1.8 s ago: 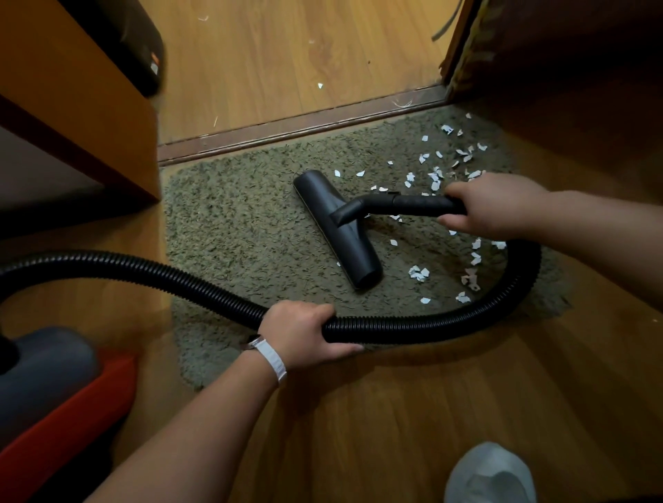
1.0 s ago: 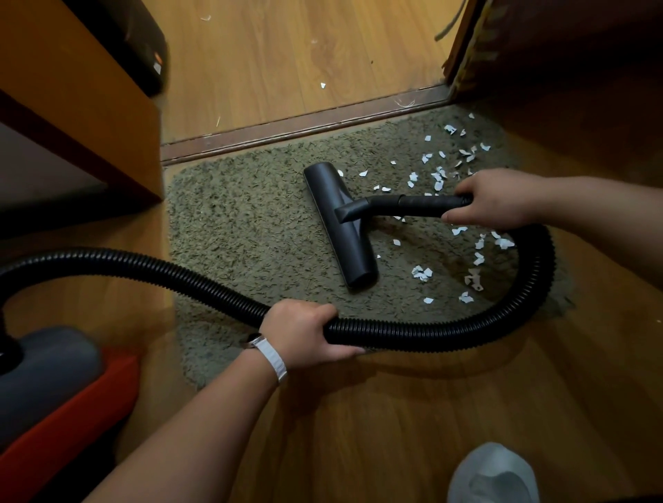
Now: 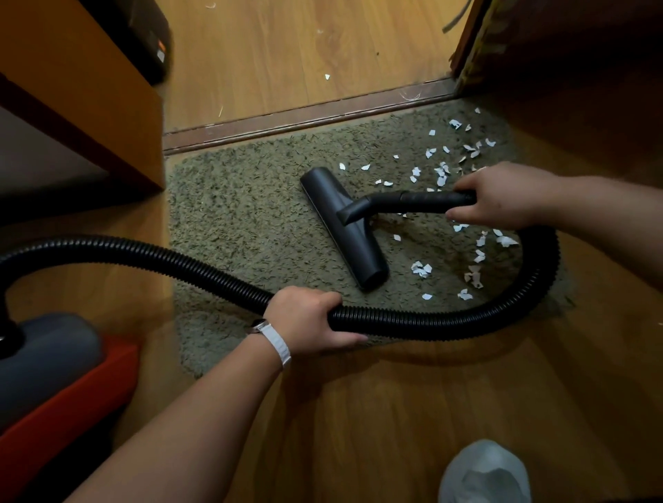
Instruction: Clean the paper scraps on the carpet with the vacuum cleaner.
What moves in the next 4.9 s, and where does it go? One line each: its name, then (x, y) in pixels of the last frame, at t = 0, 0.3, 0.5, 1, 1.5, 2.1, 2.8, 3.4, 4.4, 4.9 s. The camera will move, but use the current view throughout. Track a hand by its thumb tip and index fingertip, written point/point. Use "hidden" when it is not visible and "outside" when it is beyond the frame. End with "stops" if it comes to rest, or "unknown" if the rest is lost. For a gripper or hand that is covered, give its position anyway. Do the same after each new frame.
black vacuum cleaner hose with floor nozzle: (404, 202) (425, 187) (443, 177) (436, 167) (388, 177) (392, 175) (415, 161) (424, 174) (438, 171) (423, 190)
left hand: (368, 331)/(326, 317) (378, 328)/(335, 315) (387, 320)/(340, 305) (378, 320)/(337, 302) (362, 326)/(330, 299) (366, 331)/(329, 308) (366, 329)/(332, 301) stops
right hand: (446, 211)/(460, 207) (467, 198)/(477, 192) (482, 190)/(492, 185) (475, 187)/(488, 186) (430, 191)/(444, 188) (432, 189)/(448, 183) (451, 179)/(470, 176) (466, 194)/(478, 185) (479, 191)/(492, 188) (466, 204)/(477, 198)

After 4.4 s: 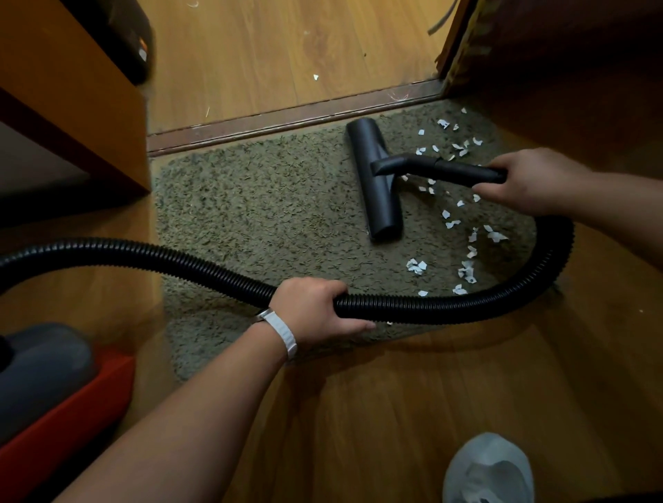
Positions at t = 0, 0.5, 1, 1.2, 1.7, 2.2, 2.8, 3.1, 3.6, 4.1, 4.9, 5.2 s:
black vacuum cleaner hose with floor nozzle: (433, 169) (419, 188) (430, 185) (421, 201) (437, 283) (465, 316) (472, 308) (520, 287) (489, 283) (469, 296) (572, 302) (517, 298)
left hand: (373, 322)/(335, 304) (369, 325)/(334, 303) (361, 328)/(332, 298) (350, 333)/(329, 298) (355, 376)/(359, 333) (363, 397)/(361, 346) (372, 385)/(370, 339) (378, 378)/(373, 332) (371, 375)/(366, 331) (362, 377)/(363, 332) (396, 359)/(384, 315) (388, 361)/(383, 318)
right hand: (473, 187)/(485, 185) (461, 201)/(471, 195) (469, 207)/(481, 205) (456, 225)/(471, 226) (479, 322)/(495, 318) (505, 356)/(521, 356) (517, 349)/(526, 346) (550, 334)/(563, 334) (523, 324)/(535, 324) (504, 337)/(519, 333) (597, 347)/(609, 358) (544, 344)/(559, 348)

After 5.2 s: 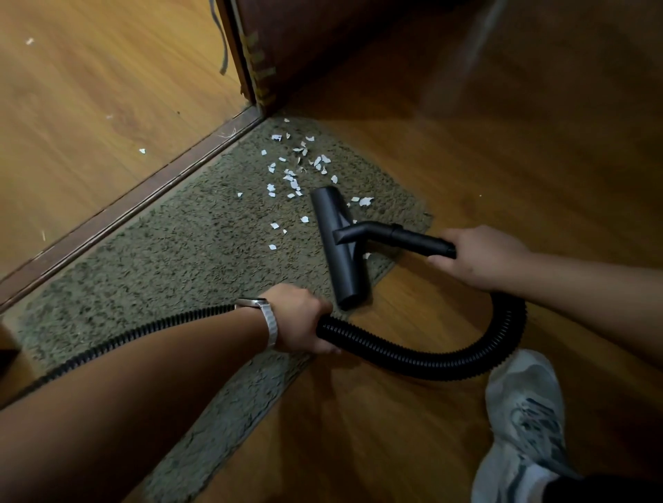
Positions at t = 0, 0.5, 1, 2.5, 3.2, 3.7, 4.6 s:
black vacuum cleaner hose with floor nozzle: (395, 235) (425, 217) (403, 228) (336, 203) (320, 190) (288, 196) (277, 194)
left hand: (340, 344)/(318, 314) (346, 336)/(320, 307) (344, 341)/(317, 313) (297, 343)/(269, 317) (290, 317)/(262, 297) (297, 324)/(267, 306) (340, 308)/(301, 303)
right hand: (430, 255)/(440, 252) (453, 235)/(466, 236) (442, 244)/(449, 236) (369, 217)/(384, 214) (353, 199)/(367, 194) (320, 198)/(331, 192) (308, 191)/(318, 185)

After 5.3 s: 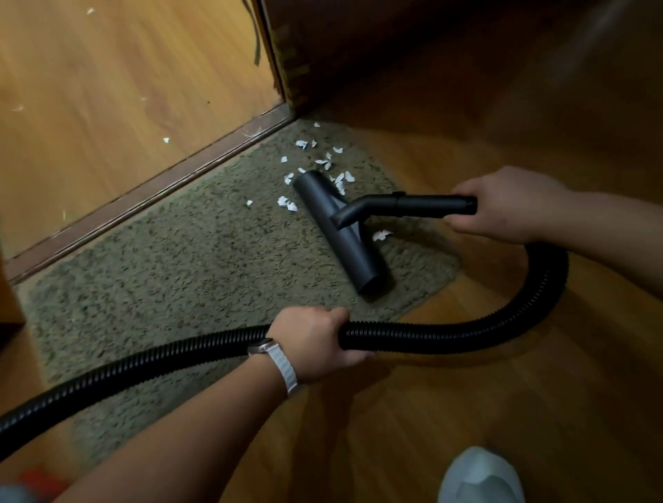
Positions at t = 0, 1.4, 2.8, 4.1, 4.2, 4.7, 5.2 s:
black vacuum cleaner hose with floor nozzle: (399, 205) (406, 202) (421, 205) (385, 155) (377, 159) (358, 163) (325, 166)
left hand: (372, 348)/(338, 327) (370, 343)/(333, 324) (354, 349)/(317, 328) (317, 303)/(280, 287) (313, 304)/(277, 288) (305, 312)/(269, 298) (299, 308)/(262, 296)
right hand: (445, 216)/(451, 208) (448, 221)/(454, 209) (466, 226)/(475, 213) (418, 174)/(433, 171) (408, 176)/(423, 174) (394, 179)/(406, 176) (365, 175)/(372, 165)

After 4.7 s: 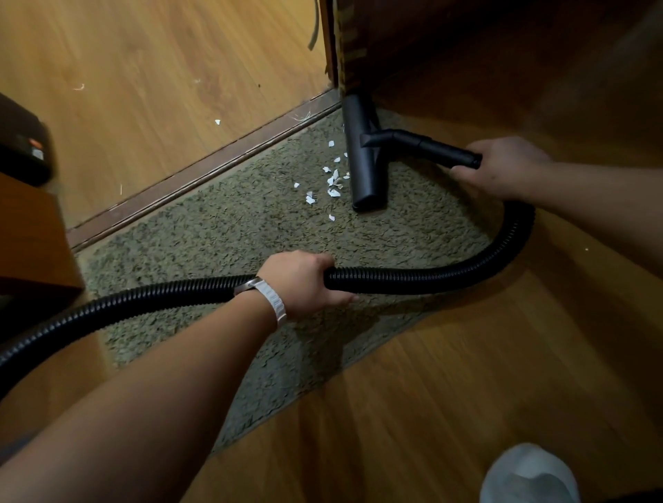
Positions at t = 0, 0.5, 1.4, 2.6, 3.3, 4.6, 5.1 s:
black vacuum cleaner hose with floor nozzle: (423, 146) (388, 148) (324, 196) (391, 164) (365, 175) (340, 177) (343, 165)
left hand: (359, 293)/(323, 276) (354, 288)/(317, 274) (332, 317)/(304, 294) (347, 304)/(311, 286) (337, 316)/(305, 297) (334, 315)/(301, 296) (331, 315)/(295, 299)
right hand: (455, 166)/(465, 164) (425, 160)/(431, 151) (368, 200)/(380, 190) (428, 176)/(439, 169) (413, 187)/(419, 178) (379, 186)/(389, 182) (387, 175)/(396, 166)

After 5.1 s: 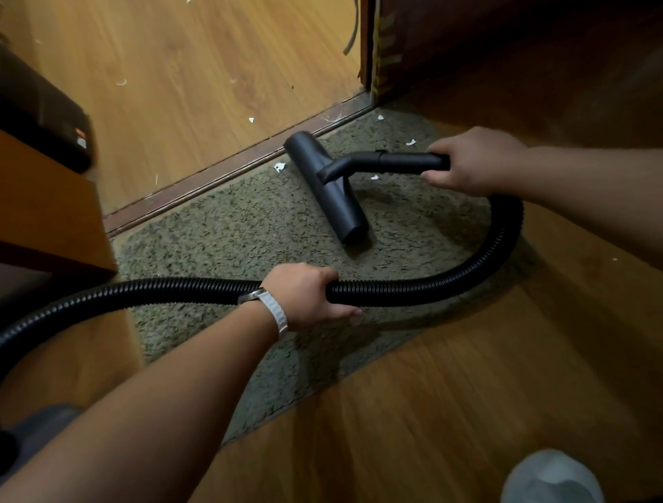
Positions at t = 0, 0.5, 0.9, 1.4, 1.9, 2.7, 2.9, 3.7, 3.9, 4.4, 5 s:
black vacuum cleaner hose with floor nozzle: (380, 162) (350, 142) (304, 179) (372, 153) (400, 164) (409, 160) (414, 162) (380, 162) (368, 163) (379, 177) (461, 160)
left hand: (361, 307)/(325, 290) (334, 305)/(299, 291) (317, 317)/(282, 302) (335, 304)/(298, 290) (357, 308)/(322, 289) (360, 308)/(325, 290) (360, 307)/(325, 289) (351, 307)/(317, 289) (350, 308)/(317, 288) (359, 309)/(325, 291) (400, 292)/(367, 275)
right hand: (422, 174)/(430, 166) (380, 153)/(394, 146) (340, 182)/(354, 177) (408, 165)/(417, 156) (432, 178)/(442, 173) (439, 170)/(454, 166) (447, 172)/(460, 169) (411, 171)/(424, 169) (401, 173)/(415, 170) (417, 185)/(428, 184) (498, 172)/(503, 167)

